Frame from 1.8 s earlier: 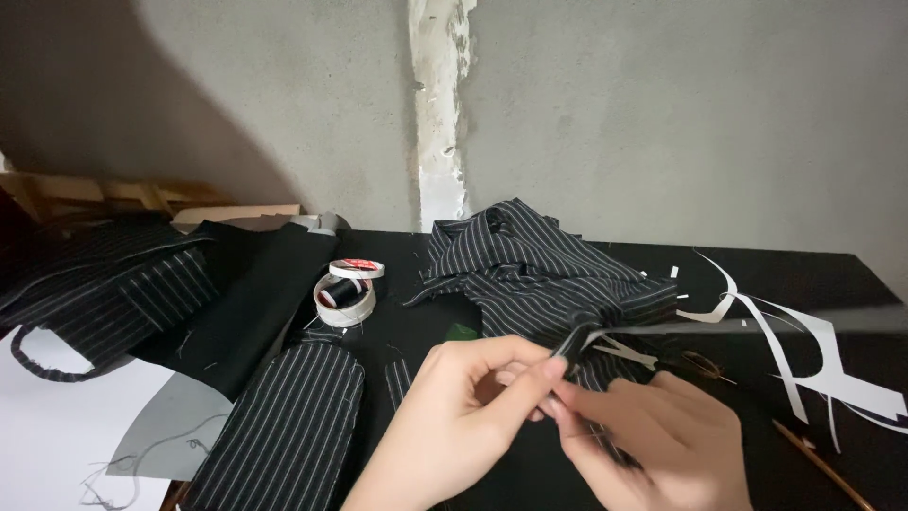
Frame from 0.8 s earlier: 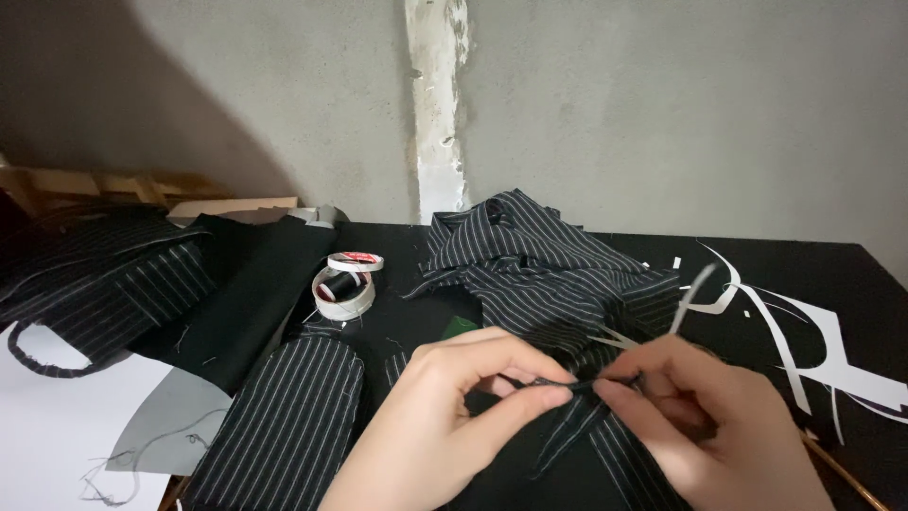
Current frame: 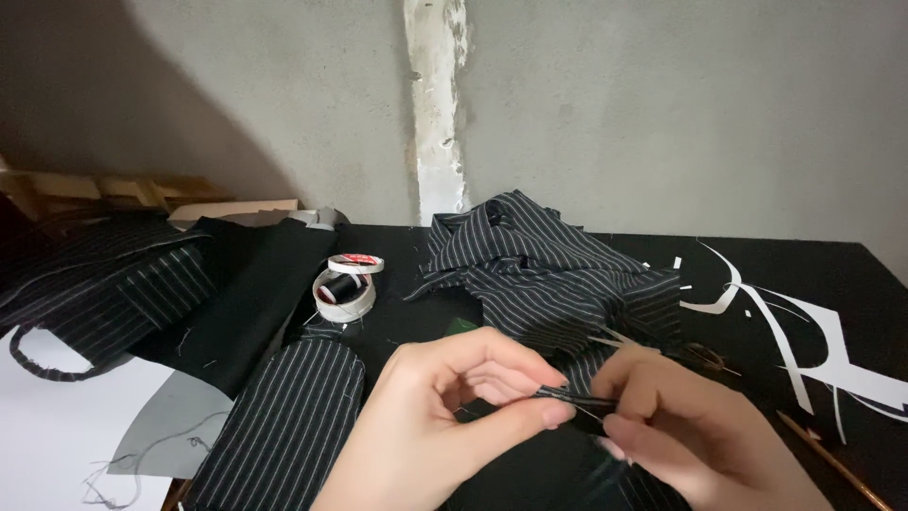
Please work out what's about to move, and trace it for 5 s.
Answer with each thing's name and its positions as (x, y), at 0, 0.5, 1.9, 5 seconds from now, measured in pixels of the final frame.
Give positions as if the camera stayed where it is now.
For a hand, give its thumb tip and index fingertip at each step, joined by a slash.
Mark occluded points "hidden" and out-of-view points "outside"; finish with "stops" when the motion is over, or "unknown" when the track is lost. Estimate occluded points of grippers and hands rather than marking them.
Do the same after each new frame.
narrow black pinstriped fabric strip: (579, 400) (579, 408) (600, 386) (566, 415)
left hand: (565, 412)/(564, 383) (565, 419)/(568, 393) (579, 400)/(588, 401) (555, 418)/(573, 405)
right hand: (613, 420)/(638, 461) (618, 436)/(671, 476) (602, 393)/(618, 434) (830, 344)/(830, 326)

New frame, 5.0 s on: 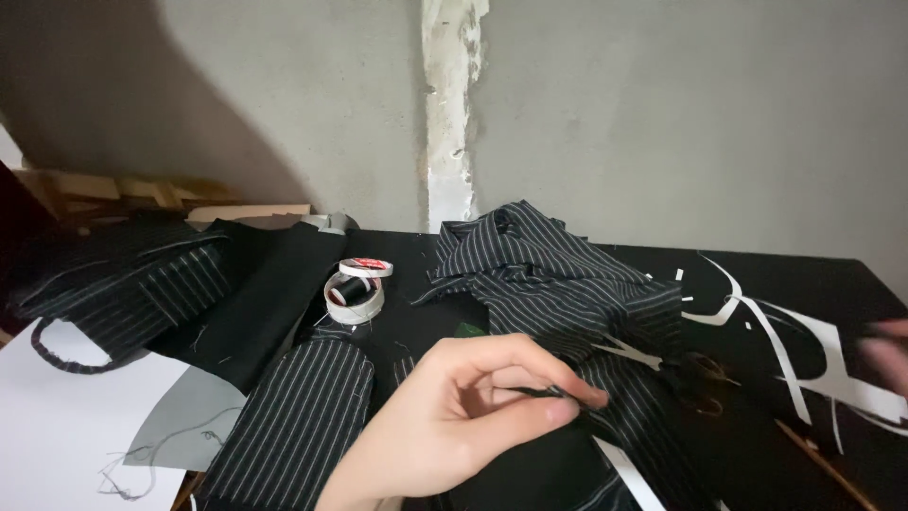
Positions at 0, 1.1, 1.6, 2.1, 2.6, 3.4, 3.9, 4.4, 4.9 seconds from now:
narrow black pinstriped fabric strip: (579, 405) (630, 398) (622, 390) (638, 405) (635, 396) (642, 429) (641, 429) (589, 407) (581, 413)
left hand: (568, 408)/(586, 395) (615, 411)/(608, 402) (603, 400)/(569, 391) (628, 422)/(629, 409) (624, 402)/(620, 411) (623, 431)/(625, 413) (623, 428)/(612, 417) (583, 411)/(574, 411) (568, 408)/(564, 410)
right hand: (830, 354)/(829, 336) (648, 379)/(652, 375) (667, 376)/(691, 407) (665, 384)/(688, 422) (681, 371)/(693, 386) (675, 434)/(659, 419) (672, 431)/(662, 414) (732, 407)/(724, 427) (640, 438)/(662, 481)

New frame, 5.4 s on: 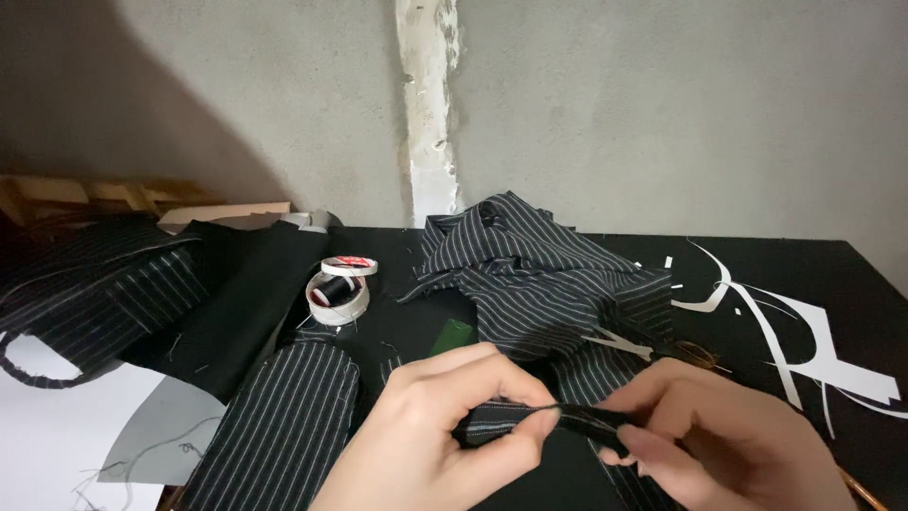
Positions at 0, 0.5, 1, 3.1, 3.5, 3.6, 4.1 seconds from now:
narrow black pinstriped fabric strip: (565, 417) (574, 378) (563, 360) (555, 419) (571, 424) (577, 419) (581, 417)
sewing needle with black thread: (604, 429) (577, 369) hidden hidden hidden hidden hidden
left hand: (549, 417)/(543, 421) (566, 385)/(547, 402) (557, 377)/(555, 375) (563, 425)/(560, 424) (577, 429)/(575, 432) (586, 427)/(585, 431) (557, 417)/(557, 418)
right hand: (627, 433)/(639, 475) (598, 382)/(613, 417) (598, 388)/(579, 389) unknown

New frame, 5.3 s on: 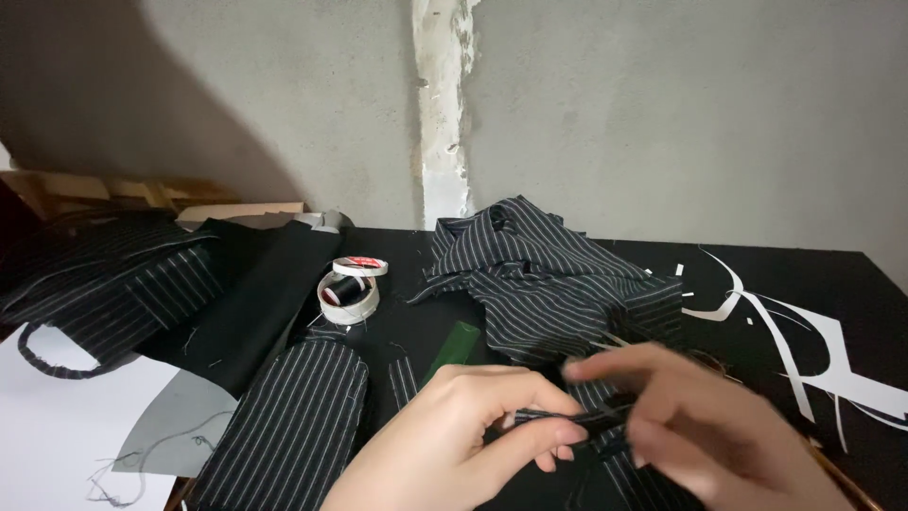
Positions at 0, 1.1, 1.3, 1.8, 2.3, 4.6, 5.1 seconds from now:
narrow black pinstriped fabric strip: (590, 420) (577, 401) (567, 375) (563, 365) (579, 393) (569, 392) (560, 389)
sewing needle with black thread: hidden (589, 398) (574, 370) (564, 373) hidden hidden hidden
left hand: (577, 431)/(583, 430) (566, 405)/(556, 411) (560, 380)/(553, 396) (551, 368)/(559, 371) (584, 397)/(581, 398) (541, 349)/(535, 367) (530, 341)/(510, 371)
right hand: (633, 419)/(633, 463) (607, 410)/(635, 448) (589, 386)/(596, 410) (583, 397)/(570, 400) (581, 371)/(568, 398) unknown

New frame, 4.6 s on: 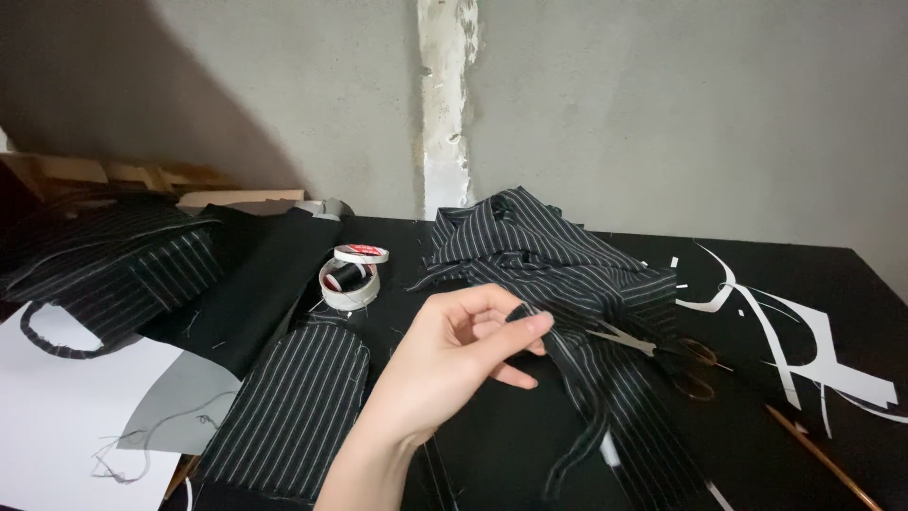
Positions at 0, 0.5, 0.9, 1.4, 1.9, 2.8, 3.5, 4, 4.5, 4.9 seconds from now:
narrow black pinstriped fabric strip: (570, 362) (562, 359) (559, 355) (599, 364) (611, 359) (622, 364) (576, 346) (589, 380) (584, 397) (580, 395)
left hand: (545, 321)/(538, 339) (534, 314)/(514, 342) (542, 316)/(551, 324) (598, 387)/(597, 318) (594, 375)/(601, 358) (603, 376)/(592, 368) (553, 359)/(549, 354) (574, 386)/(570, 376) (564, 390)/(556, 393) (562, 387)/(552, 390)

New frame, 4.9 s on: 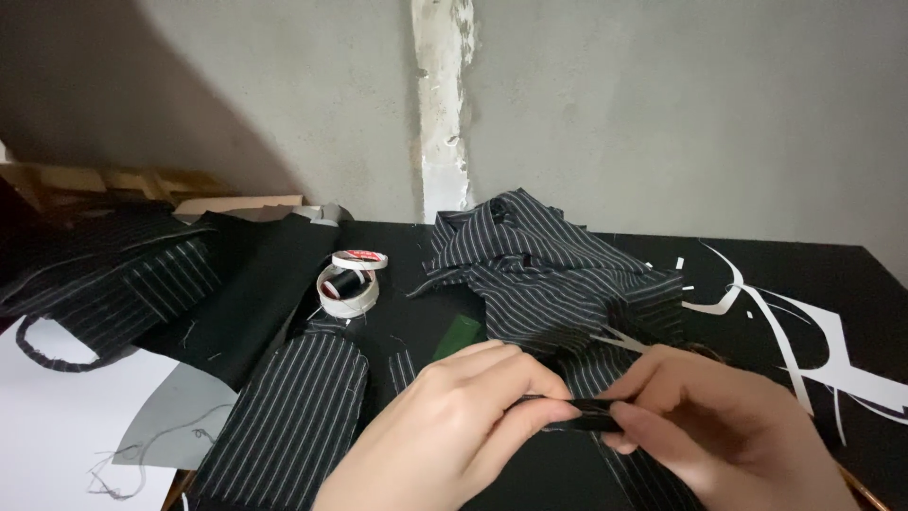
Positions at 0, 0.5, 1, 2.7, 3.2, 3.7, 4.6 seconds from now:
narrow black pinstriped fabric strip: (587, 413) (572, 356) (578, 338) (586, 371) (576, 376) (585, 376) (570, 359)
sewing needle with black thread: (596, 413) (576, 351) hidden hidden hidden hidden hidden
left hand: (568, 407)/(558, 408) (546, 367)/(544, 381) (568, 346)/(560, 347) (579, 361)/(580, 376) (574, 370)/(572, 383) (576, 372)/(579, 378) (582, 370)/(586, 352)
right hand: (619, 414)/(627, 451) (589, 353)/(597, 380) (590, 353)/(588, 366) unknown

